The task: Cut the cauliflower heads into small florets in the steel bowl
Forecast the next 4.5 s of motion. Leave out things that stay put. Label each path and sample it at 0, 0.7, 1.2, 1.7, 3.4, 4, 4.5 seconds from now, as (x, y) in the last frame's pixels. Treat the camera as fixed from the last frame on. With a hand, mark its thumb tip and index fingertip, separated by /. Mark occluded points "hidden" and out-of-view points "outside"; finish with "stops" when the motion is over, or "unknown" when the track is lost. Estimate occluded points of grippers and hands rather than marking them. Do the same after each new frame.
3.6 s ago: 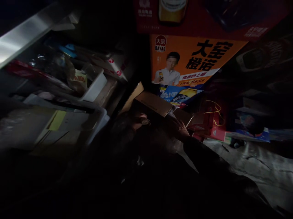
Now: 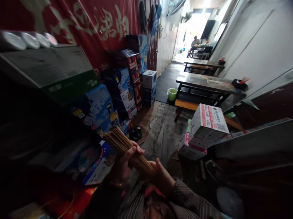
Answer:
bundle of bamboo skewers: (130, 152) (154, 85) (162, 68) (169, 63) (170, 46) (173, 42) (177, 40)
left hand: (137, 148)/(137, 147) (160, 86)/(159, 87) (161, 73)/(161, 74) (169, 59)/(170, 62) (168, 46)/(169, 48) (172, 42)/(173, 44) (176, 40)/(176, 42)
right hand: (156, 157)/(145, 164) (160, 90)/(158, 90) (161, 70)/(160, 67) (170, 64)/(170, 65) (168, 44)/(168, 45) (171, 41)/(171, 42) (175, 40)/(176, 41)

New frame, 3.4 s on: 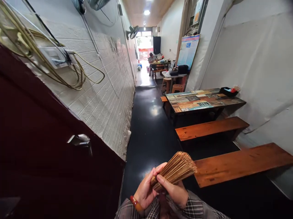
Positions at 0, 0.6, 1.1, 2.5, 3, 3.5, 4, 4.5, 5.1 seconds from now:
bundle of bamboo skewers: (174, 172) (148, 97) (147, 79) (142, 65) (139, 64) (137, 63) (137, 59) stops
left hand: (156, 168)/(166, 167) (148, 102)/(153, 104) (147, 81)/(148, 85) (142, 66)/(143, 68) (139, 64)/(140, 66) (137, 63)/(138, 64) (138, 59)/(138, 60) (135, 59)/(137, 59) (135, 58)/(136, 58)
right hand: (157, 176)/(157, 172) (144, 98)/(144, 101) (145, 80)/(147, 82) (142, 64)/(142, 66) (139, 64)/(139, 65) (137, 62)/(137, 63) (137, 57)/(136, 59) (136, 55)/(136, 55) (135, 56)/(135, 56)

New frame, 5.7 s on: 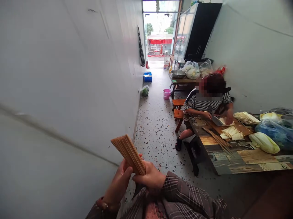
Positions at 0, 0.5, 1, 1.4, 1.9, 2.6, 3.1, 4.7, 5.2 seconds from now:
bundle of bamboo skewers: (130, 157) (150, 91) (153, 73) (162, 66) (172, 62) (176, 62) (178, 62) (194, 56) (200, 59)
left hand: (131, 165)/(136, 152) (153, 86)/(154, 87) (156, 69)/(155, 69) (164, 63)/(164, 64) (173, 65)/(174, 67) (175, 61)/(176, 64) (178, 61)/(179, 63) (195, 55)/(196, 58) (201, 57)/(201, 59)
right hand: (134, 179)/(134, 174) (150, 101)/(150, 102) (155, 81)/(155, 80) (161, 72)/(162, 71) (169, 66)/(170, 67) (174, 61)/(174, 64) (177, 61)/(178, 63) unknown

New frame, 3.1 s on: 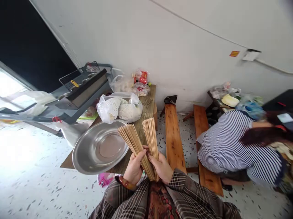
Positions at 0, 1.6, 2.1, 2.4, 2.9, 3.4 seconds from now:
bundle of bamboo skewers: (144, 149) (131, 89) (133, 85) (132, 84) (124, 89) (128, 84)
left hand: (149, 149)/(148, 146) (134, 85)/(136, 89) (134, 81)/(132, 84) (135, 79)/(134, 82) (126, 82)/(125, 84) (132, 81)/(131, 83)

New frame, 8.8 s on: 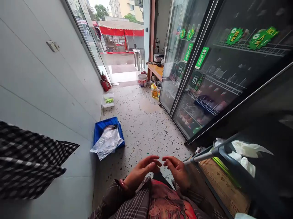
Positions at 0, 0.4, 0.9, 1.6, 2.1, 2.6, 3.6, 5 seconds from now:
left hand: (155, 163)/(160, 159) (141, 103)/(143, 107) (132, 81)/(133, 84) (130, 66)/(132, 69) (131, 61)/(132, 64) (132, 58)/(133, 60) (138, 64)/(139, 66) (141, 80)/(141, 82)
right hand: (166, 159)/(162, 159) (152, 104)/(150, 107) (135, 83)/(134, 85) (137, 69)/(137, 72) (132, 64)/(132, 64) (133, 61)/(133, 62) (141, 70)/(141, 70) (154, 81)/(154, 81)

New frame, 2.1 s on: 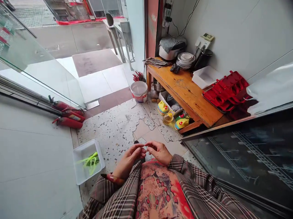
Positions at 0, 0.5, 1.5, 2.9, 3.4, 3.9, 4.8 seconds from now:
black cleaver: hidden hidden hidden hidden (159, 92) (129, 78) (114, 59)
left hand: (141, 149)/(144, 147) (129, 99)/(133, 102) (139, 85)/(140, 89) (145, 106)/(146, 108) (144, 100)/(145, 103) (131, 77)/(135, 80) (109, 78)/(110, 80)
right hand: (148, 149)/(144, 148) (135, 107)/(134, 106) (146, 95)/(145, 95) (165, 98)/(165, 98) (159, 93)/(159, 92) (135, 84)/(133, 82) (115, 62)/(116, 67)

